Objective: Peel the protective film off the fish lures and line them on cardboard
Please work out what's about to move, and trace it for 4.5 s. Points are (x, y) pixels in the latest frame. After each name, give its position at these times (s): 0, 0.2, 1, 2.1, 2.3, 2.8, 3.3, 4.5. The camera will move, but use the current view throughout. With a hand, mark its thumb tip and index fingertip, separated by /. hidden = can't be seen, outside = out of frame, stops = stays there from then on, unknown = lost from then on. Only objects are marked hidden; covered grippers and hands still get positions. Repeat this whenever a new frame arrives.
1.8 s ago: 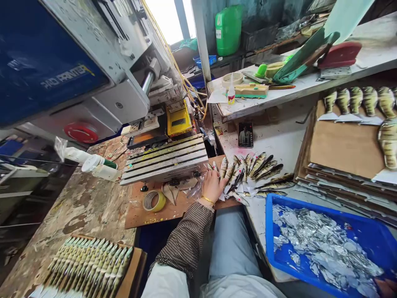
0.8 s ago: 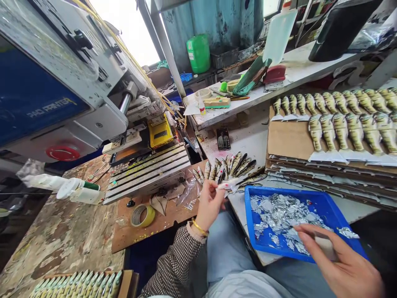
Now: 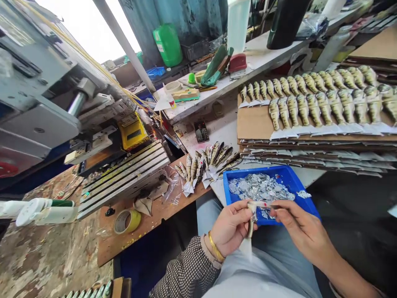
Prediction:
striped fish lure: (251, 219) (256, 220) (263, 221) (267, 209) (268, 209) (270, 207) (269, 203) (274, 189)
small flat scraper tool: (282, 212) (285, 222) (289, 229) (283, 226) (281, 226) (280, 229) (281, 224) (310, 237)
left hand: (254, 213)/(256, 205) (258, 212)/(258, 209) (264, 218)/(262, 225) (270, 216)/(265, 208) (269, 216)/(264, 210) (272, 216)/(265, 212) (271, 211)/(263, 206) (266, 189)/(259, 185)
right hand: (276, 211)/(269, 208) (272, 218)/(266, 217) (270, 224)/(273, 238) (263, 224)/(271, 233) (261, 225)/(277, 236) (264, 227)/(278, 235) (271, 225)/(289, 238) (302, 225)/(299, 228)

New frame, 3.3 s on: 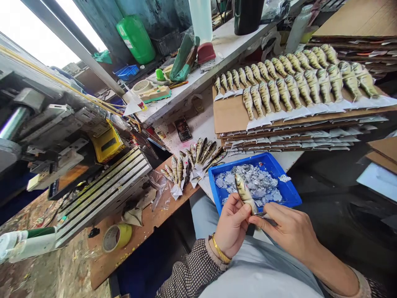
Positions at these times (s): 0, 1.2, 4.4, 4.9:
striped fish lure: (247, 199) (248, 186) (240, 105) (240, 105)
striped fish lure: hidden hidden (182, 165) (251, 208)
small flat scraper tool: (263, 215) (289, 224) (281, 209) (275, 199)
left hand: (251, 206)/(246, 200) (246, 184)/(240, 180) (191, 172)/(180, 165) (262, 226)/(253, 209)
right hand: (254, 219)/(272, 227) (282, 213)/(278, 217) (264, 209)/(265, 201) (261, 199)/(264, 188)

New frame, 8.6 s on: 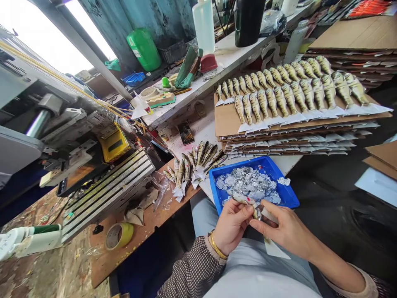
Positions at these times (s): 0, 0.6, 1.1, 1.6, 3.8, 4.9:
striped fish lure: (249, 205) (247, 201) (246, 188) (231, 142) (231, 110) (231, 110)
striped fish lure: hidden hidden hidden hidden (219, 194) (242, 205)
small flat scraper tool: (269, 215) (265, 215) (280, 195) (293, 179) hidden (277, 208)
left hand: (255, 208)/(255, 203) (252, 202)/(251, 199) (250, 185)/(246, 185) (236, 137)/(236, 141) (212, 197)/(206, 195) (242, 199)/(241, 203)
right hand: (249, 219)/(268, 225) (252, 219)/(270, 225) (264, 201)/(259, 205) (287, 178)/(283, 179) unknown

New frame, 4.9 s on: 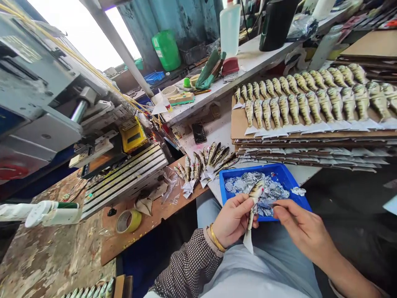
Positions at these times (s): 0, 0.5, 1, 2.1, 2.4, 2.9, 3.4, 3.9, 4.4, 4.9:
striped fish lure: (253, 207) (256, 208) (257, 210) (257, 201) (257, 205) (259, 207) (260, 206) (256, 199) (256, 193) (243, 152)
small flat scraper tool: (290, 215) hidden hidden (277, 221) (277, 219) (277, 221) (276, 222) (284, 215) (300, 201) (314, 189)
left hand: (255, 201)/(252, 205) (258, 202)/(259, 207) (262, 206)/(257, 213) (262, 203)/(259, 199) (262, 206)/(260, 199) (264, 209)/(261, 204) (265, 207)/(263, 204) (261, 199)/(258, 196) (259, 190)/(253, 190) (247, 148)/(243, 152)
right hand: (278, 210)/(273, 209) (267, 209)/(265, 214) (266, 216)/(273, 229) (261, 219)/(273, 230) (258, 218)/(273, 227) (256, 221)/(277, 230) (258, 223)/(274, 231) (267, 216)/(277, 216) (273, 202)/(268, 207) (303, 185)/(301, 187)

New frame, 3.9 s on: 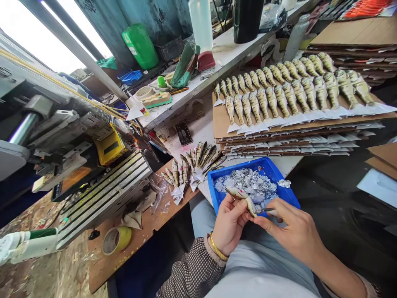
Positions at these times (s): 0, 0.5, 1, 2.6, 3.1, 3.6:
striped fish lure: (244, 200) (243, 194) (226, 154) (223, 114) stops
striped fish lure: hidden hidden hidden (174, 170) (172, 173) (241, 210)
small flat scraper tool: (272, 214) (286, 196) (298, 181) hidden hidden (268, 213)
left hand: (248, 202)/(246, 197) (246, 191)/(241, 192) (229, 150)/(227, 153) (179, 177)/(174, 176) (178, 175)/(176, 176) (252, 230)/(234, 219)
right hand: (256, 218)/(266, 216) (260, 202)/(256, 208) (288, 179)/(286, 180) unknown

